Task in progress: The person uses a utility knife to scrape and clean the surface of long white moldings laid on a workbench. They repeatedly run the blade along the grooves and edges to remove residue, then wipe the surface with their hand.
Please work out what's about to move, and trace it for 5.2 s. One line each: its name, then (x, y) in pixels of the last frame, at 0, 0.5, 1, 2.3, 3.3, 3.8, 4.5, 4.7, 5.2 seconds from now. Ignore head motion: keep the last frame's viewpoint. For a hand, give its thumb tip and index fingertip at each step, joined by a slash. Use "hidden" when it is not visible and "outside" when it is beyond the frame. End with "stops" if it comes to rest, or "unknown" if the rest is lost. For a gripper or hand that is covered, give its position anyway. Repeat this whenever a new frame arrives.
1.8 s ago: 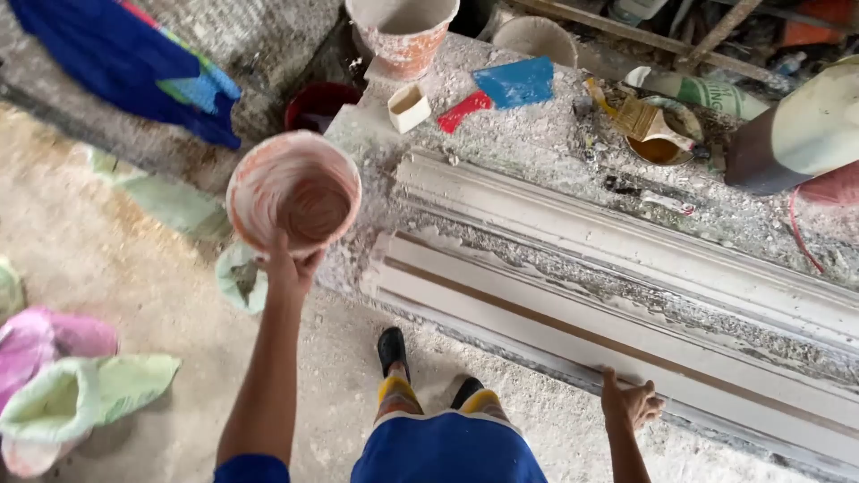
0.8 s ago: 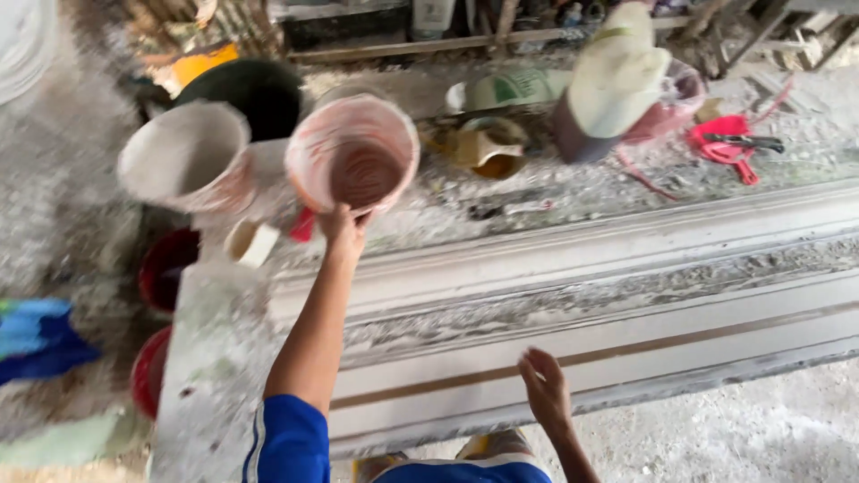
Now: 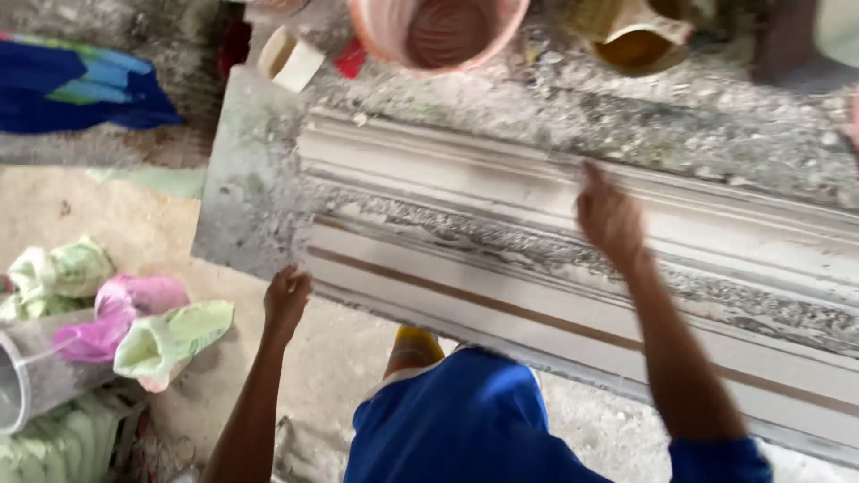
utility knife: (585, 172) (371, 324) (292, 297) (332, 324) (550, 396) (585, 402) outside (722, 450) outside
left hand: (310, 275)/(296, 267) (300, 285)/(292, 269) (280, 272)/(296, 264) (352, 282)/(372, 264) (516, 335)/(544, 322) (521, 342)/(552, 327) (653, 370)/(693, 358) (740, 394)/(788, 387) (741, 405)/(780, 387)
right hand: (584, 195)/(583, 161) (383, 324)/(383, 323) (314, 308)/(319, 306) (339, 315)/(354, 309) (528, 380)/(538, 369) (567, 384)/(572, 374) (771, 465)/(742, 448) (696, 421)/(665, 408) (824, 472)/(782, 446)

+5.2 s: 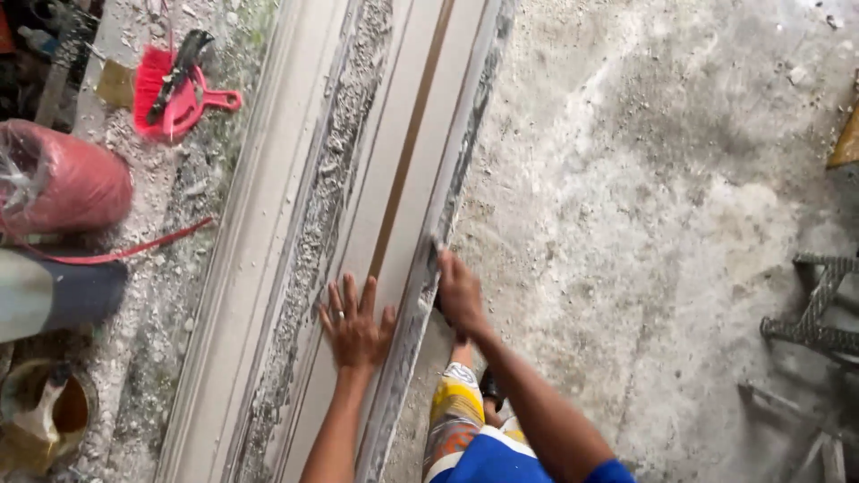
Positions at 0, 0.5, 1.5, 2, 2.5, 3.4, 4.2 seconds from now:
utility knife: (440, 251) (449, 213) outside outside outside outside outside
left hand: (392, 309)/(373, 278) (390, 310)/(367, 275) (496, 18)/(448, 12) (485, 52)/(446, 29) outside outside outside
right hand: (439, 255)/(437, 268) (454, 219)/(446, 234) outside outside outside outside outside

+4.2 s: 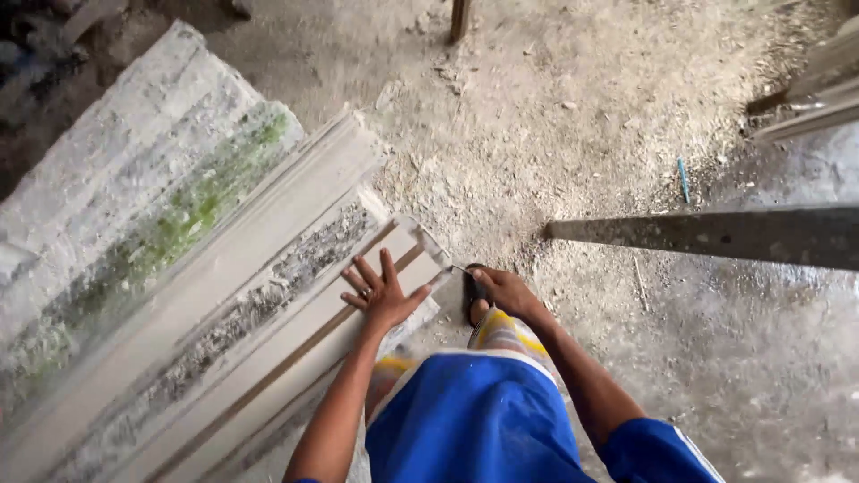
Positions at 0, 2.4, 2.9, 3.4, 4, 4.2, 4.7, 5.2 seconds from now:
utility knife: (468, 271) hidden (413, 216) (421, 201) (443, 229) (420, 219) (447, 253) (455, 266)

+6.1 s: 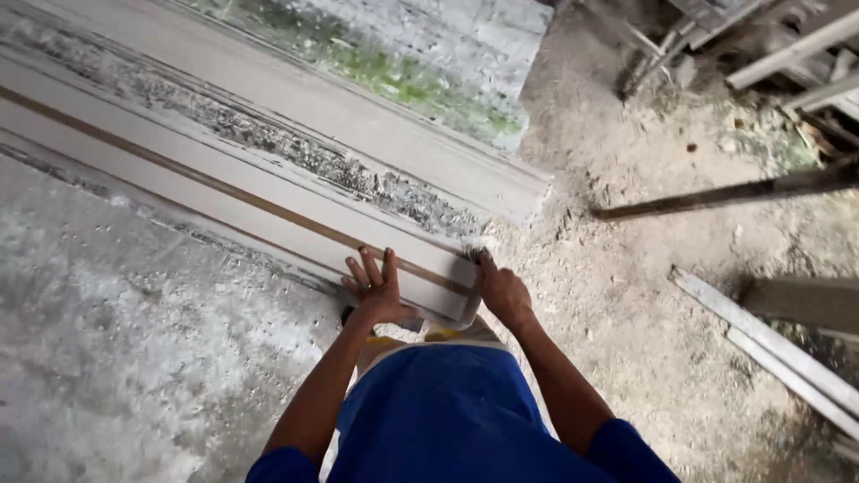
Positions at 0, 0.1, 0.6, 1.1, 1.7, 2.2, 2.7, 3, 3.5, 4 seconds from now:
utility knife: (479, 259) (478, 270) (474, 263) (432, 250) (396, 234) (322, 208) (260, 188) (180, 145) (166, 140) (161, 144)
left hand: (424, 317)/(385, 251) (418, 307)/(384, 252) (421, 284)/(361, 252) (421, 279)/(359, 250) (350, 254)/(295, 229) (297, 223)/(233, 204) (291, 229)/(239, 207) (281, 229)/(237, 206) (145, 183)/(97, 162) (57, 119)/outside
right hand: (478, 282)/(480, 259) (483, 287)/(482, 267) (478, 272)/(475, 261) (431, 259)/(422, 243) (391, 244)/(398, 234) (318, 216)/(323, 206) (252, 199)/(265, 188) (174, 158)/(192, 150) (153, 146)/(174, 140) (145, 148)/(166, 140)

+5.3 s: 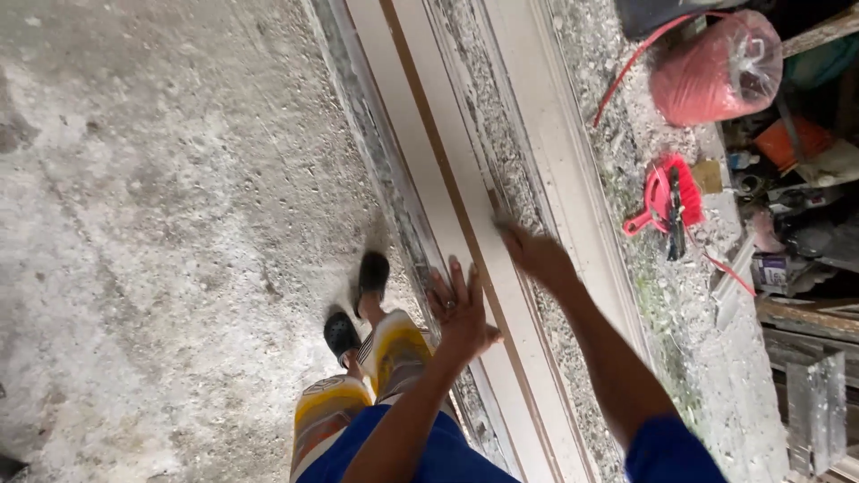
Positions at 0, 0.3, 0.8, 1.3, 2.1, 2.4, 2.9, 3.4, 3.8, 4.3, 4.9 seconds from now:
utility knife: (503, 224) (482, 183) (443, 26) outside outside outside outside outside outside outside outside
left hand: (498, 335)/(473, 265) (495, 342)/(473, 272) (481, 306)/(468, 273) outside outside outside outside outside outside outside outside
right hand: (499, 231)/(503, 219) (480, 186)/(476, 174) (444, 25)/(453, 77) outside outside outside outside outside outside outside outside

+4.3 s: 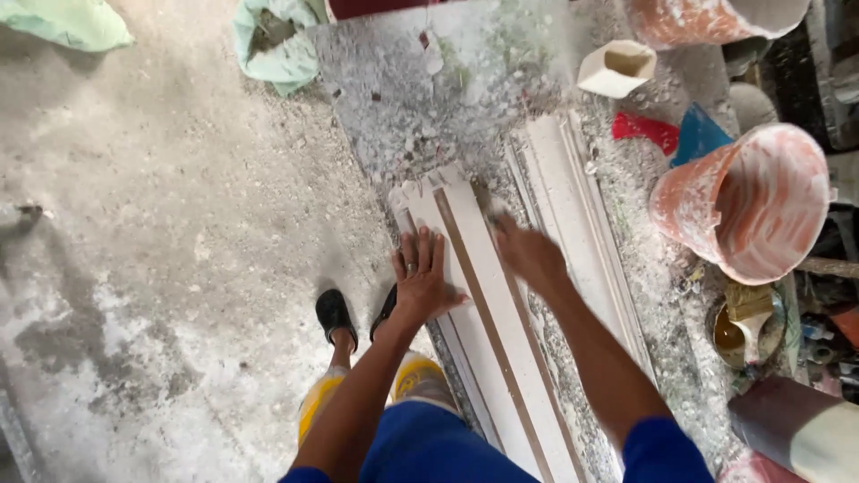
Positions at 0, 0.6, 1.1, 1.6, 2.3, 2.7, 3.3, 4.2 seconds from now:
utility knife: (498, 221) (484, 191) (491, 201) (517, 250) (485, 196) (588, 466) outside (571, 411)
left hand: (468, 298)/(440, 233) (469, 298)/(439, 234) (472, 299)/(440, 233) (473, 296)/(438, 232) (470, 299)/(434, 236) (445, 297)/(402, 275) (520, 419)/(512, 361) (519, 433)/(519, 375)
right hand: (494, 226)/(497, 216) (483, 200)/(489, 188) (491, 212)/(493, 197) (514, 254)/(513, 256) (490, 213)/(490, 208) (590, 468)/(583, 475) outside (570, 432)/(570, 410)

